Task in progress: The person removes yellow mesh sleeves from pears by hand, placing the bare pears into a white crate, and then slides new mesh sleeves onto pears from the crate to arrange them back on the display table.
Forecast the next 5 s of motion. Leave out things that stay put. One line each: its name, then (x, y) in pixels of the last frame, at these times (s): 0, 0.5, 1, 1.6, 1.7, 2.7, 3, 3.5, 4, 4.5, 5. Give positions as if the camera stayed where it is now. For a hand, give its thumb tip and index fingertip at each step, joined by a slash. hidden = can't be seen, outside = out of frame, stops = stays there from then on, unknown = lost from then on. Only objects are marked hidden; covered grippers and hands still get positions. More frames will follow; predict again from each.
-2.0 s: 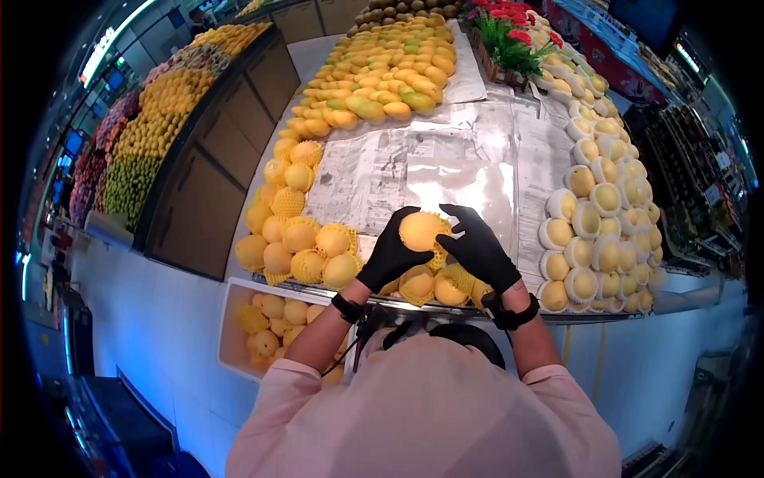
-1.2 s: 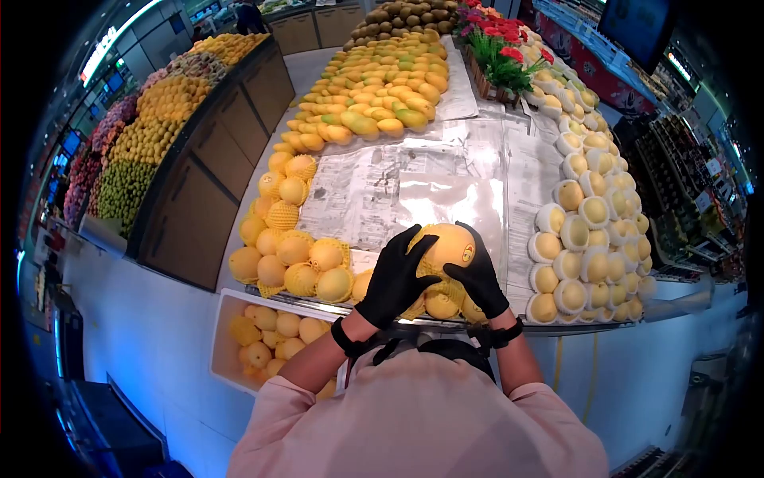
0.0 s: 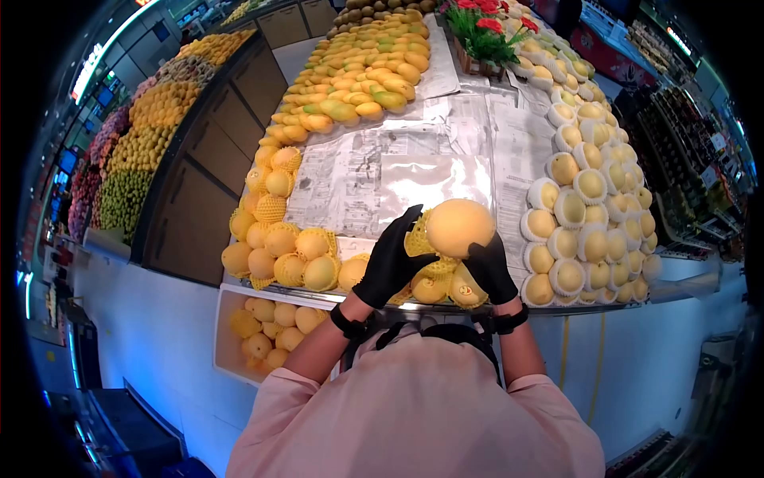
yellow pear with sticker: (460, 227) (490, 224) (468, 222) (370, 259) (358, 264) (270, 343) (260, 351) (282, 341) (267, 364) (247, 357) (235, 349)
yellow mesh sleeve: (421, 243) (457, 250) (407, 246) (328, 309) (317, 315) (242, 381) (243, 378) (218, 361) (210, 379) (210, 379) hidden
left hand: (434, 258)/(417, 210) (439, 253)/(432, 237) (393, 256)/(383, 248) (329, 313)/(317, 312) (320, 319)/(310, 319) (259, 379)/(254, 377) (253, 376)/(251, 376) (239, 361)/(233, 358) (271, 373)/(256, 343) (253, 360)/(244, 342) (244, 353)/(226, 347)
right hand: (466, 246)/(468, 212) (471, 247)/(486, 218) (488, 226)/(456, 217) (389, 258)/(364, 251) (374, 268)/(354, 253) (280, 359)/(271, 323) (270, 367)/(263, 335) (291, 355)/(287, 327) (270, 374)/(266, 350) (275, 352)/(273, 338) (301, 346)/(299, 337)

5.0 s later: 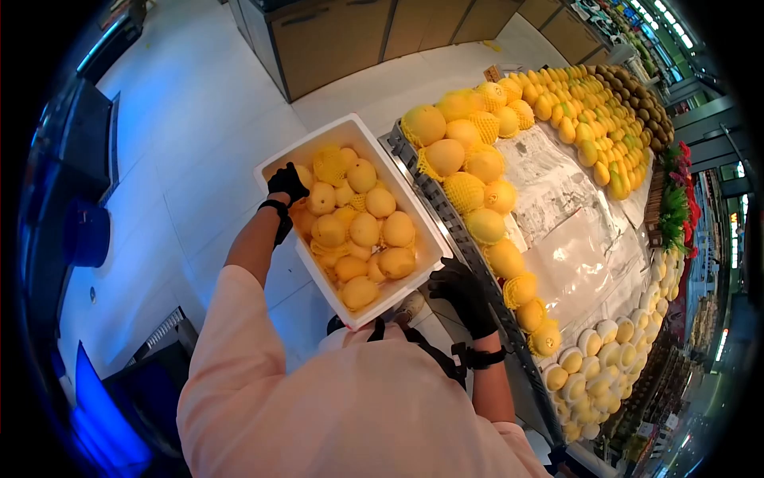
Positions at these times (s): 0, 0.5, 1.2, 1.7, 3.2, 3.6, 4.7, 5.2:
pale yellow pear with sticker: (546, 338) (546, 338) (546, 338) (546, 338) (546, 338) (546, 338) (569, 342) (561, 337)
left hand: (305, 192)/(291, 166) (307, 196)/(293, 173) (337, 182)/(333, 180) (360, 213)/(367, 229) (516, 281)/(518, 298) (530, 261)/(528, 280) (536, 245)/(525, 259) (530, 241)/(522, 258)
right hand: (451, 277)/(444, 263) (461, 295)/(459, 283) (476, 282)/(468, 273) (498, 280)/(495, 288) (586, 345)/(579, 343) (590, 342)/(579, 345) (544, 351)/(571, 334) (533, 345)/(559, 327)

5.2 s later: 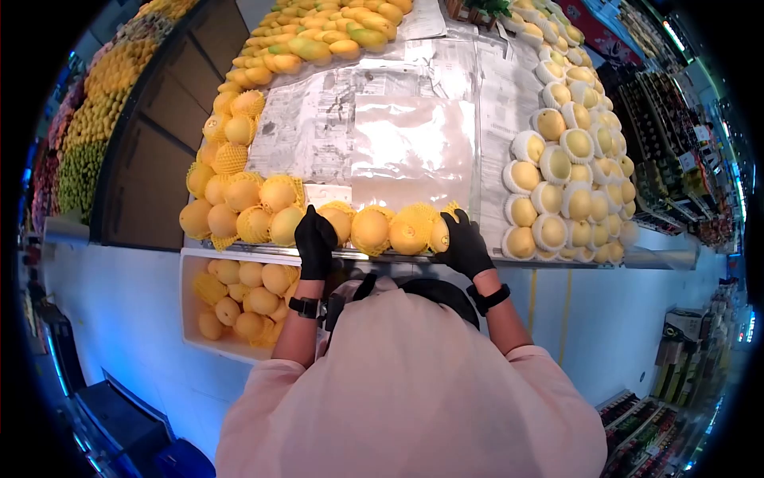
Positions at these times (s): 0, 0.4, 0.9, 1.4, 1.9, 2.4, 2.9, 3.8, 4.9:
pale yellow pear with sticker: (444, 232) (451, 234) (481, 223) (467, 187) (468, 188) (453, 189) (413, 180) (400, 212) (340, 328)
yellow mesh sleeve: (438, 240) (440, 242) (466, 227) (452, 187) (425, 197) (422, 214) (438, 201) (458, 231) (450, 248)
left hand: (307, 207)/(314, 229) (307, 203)/(310, 227) (308, 199)/(318, 221) (419, 193)/(417, 166) (410, 202)/(407, 179) (439, 228)/(428, 159) (418, 207)/(401, 161) (415, 232)/(420, 212) (374, 327)/(352, 313)
right hand: (438, 257)/(446, 216) (444, 248)/(458, 215) (490, 227)/(496, 206) (490, 200)/(481, 173) (495, 202)/(473, 176) (451, 211)/(476, 165) (437, 211)/(454, 176) (486, 227)/(487, 217) (477, 246)/(474, 237)

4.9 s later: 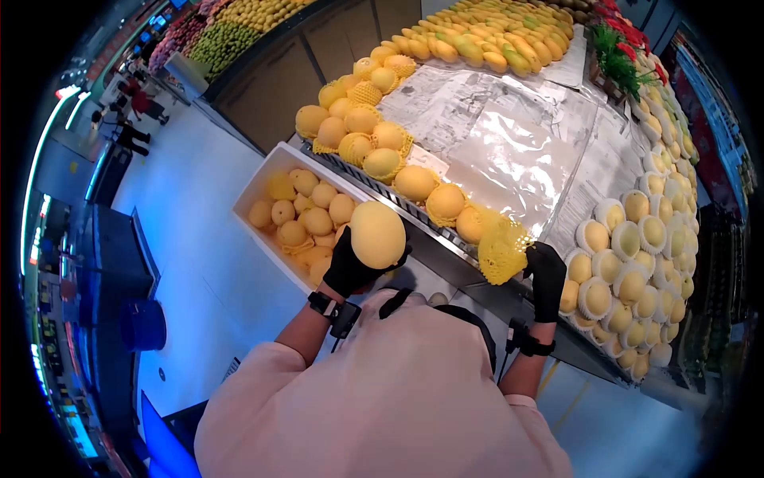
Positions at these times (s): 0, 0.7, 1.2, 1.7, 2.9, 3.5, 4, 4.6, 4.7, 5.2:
pale yellow pear with sticker: (377, 234) (248, 238) (241, 246) (278, 226) (301, 203) stops
yellow mesh sleeve: (504, 250) (389, 224) (292, 196) (277, 200) hidden hidden hidden hidden hidden hidden
left hand: (404, 256)/(395, 231) (262, 237)/(255, 227) (259, 249)/(240, 239) (268, 224)/(283, 218) (300, 194)/(304, 201) (313, 211)/(319, 207) (316, 228)/(322, 226) (330, 217)/(323, 228) (338, 212)/(330, 223) (365, 195)/(358, 208)
right hand: (528, 252)/(529, 246) (399, 218)/(403, 222) (304, 200)/(306, 193) (347, 222)/(346, 222) (407, 257)/(405, 253) (414, 253)/(410, 262) (422, 254)/(422, 265) (464, 260)/(466, 260) (481, 260)/(483, 259) (519, 253)/(519, 252)

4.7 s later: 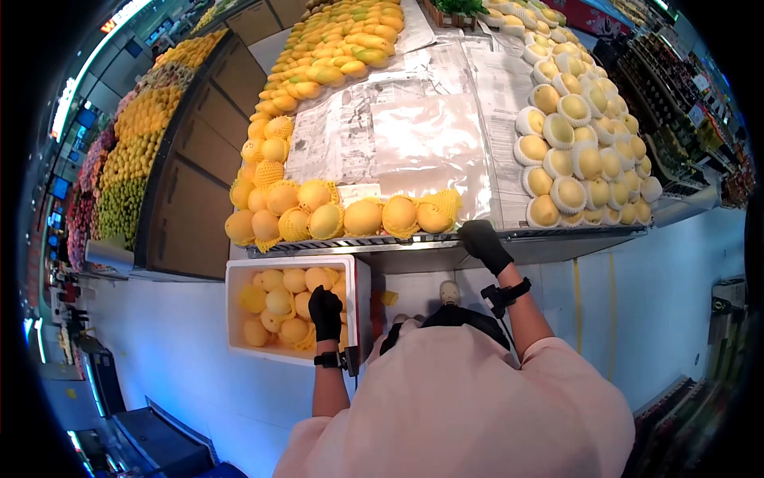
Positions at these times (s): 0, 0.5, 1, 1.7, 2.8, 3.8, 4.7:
golden pear with sticker: (434, 215) (434, 215) (433, 216) (437, 205) (456, 179) (419, 181) (468, 173)
yellow mesh sleeve: (445, 203) (445, 203) (430, 208) (425, 214) (440, 192) (448, 197) (442, 194)
left hand: (320, 287)/(321, 301) (332, 259)/(334, 273) (353, 269)/(357, 280) (403, 242)/(405, 247) (468, 199)/(437, 161) (440, 196)/(429, 175) (473, 201)/(450, 163)
right hand: (460, 238)/(461, 236) (485, 210)/(484, 209) (447, 232)/(437, 190) (444, 215)/(439, 188) (465, 184)/(464, 158) (473, 189)/(473, 179) (470, 176)/(477, 152)

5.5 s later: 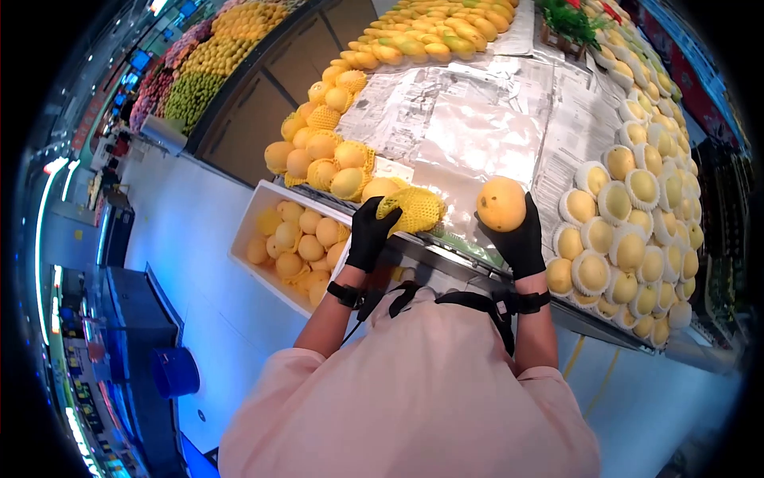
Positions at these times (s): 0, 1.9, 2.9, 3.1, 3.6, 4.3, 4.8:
golden pear with sticker: (501, 203) (336, 236) (301, 261) (308, 263) (310, 260) hidden hidden
left hand: (400, 213)/(394, 202) (275, 251)/(286, 244) (305, 272)/(302, 249) (312, 275)/(310, 252) (313, 271)/(311, 250) (311, 237)/(313, 236) (314, 239)/(322, 241)
right hand: (481, 224)/(508, 192) (338, 231)/(339, 226) (341, 248)/(343, 246) (348, 251)/(349, 249) (356, 251)/(358, 247) (372, 235)/(374, 244) (412, 238)/(423, 231)

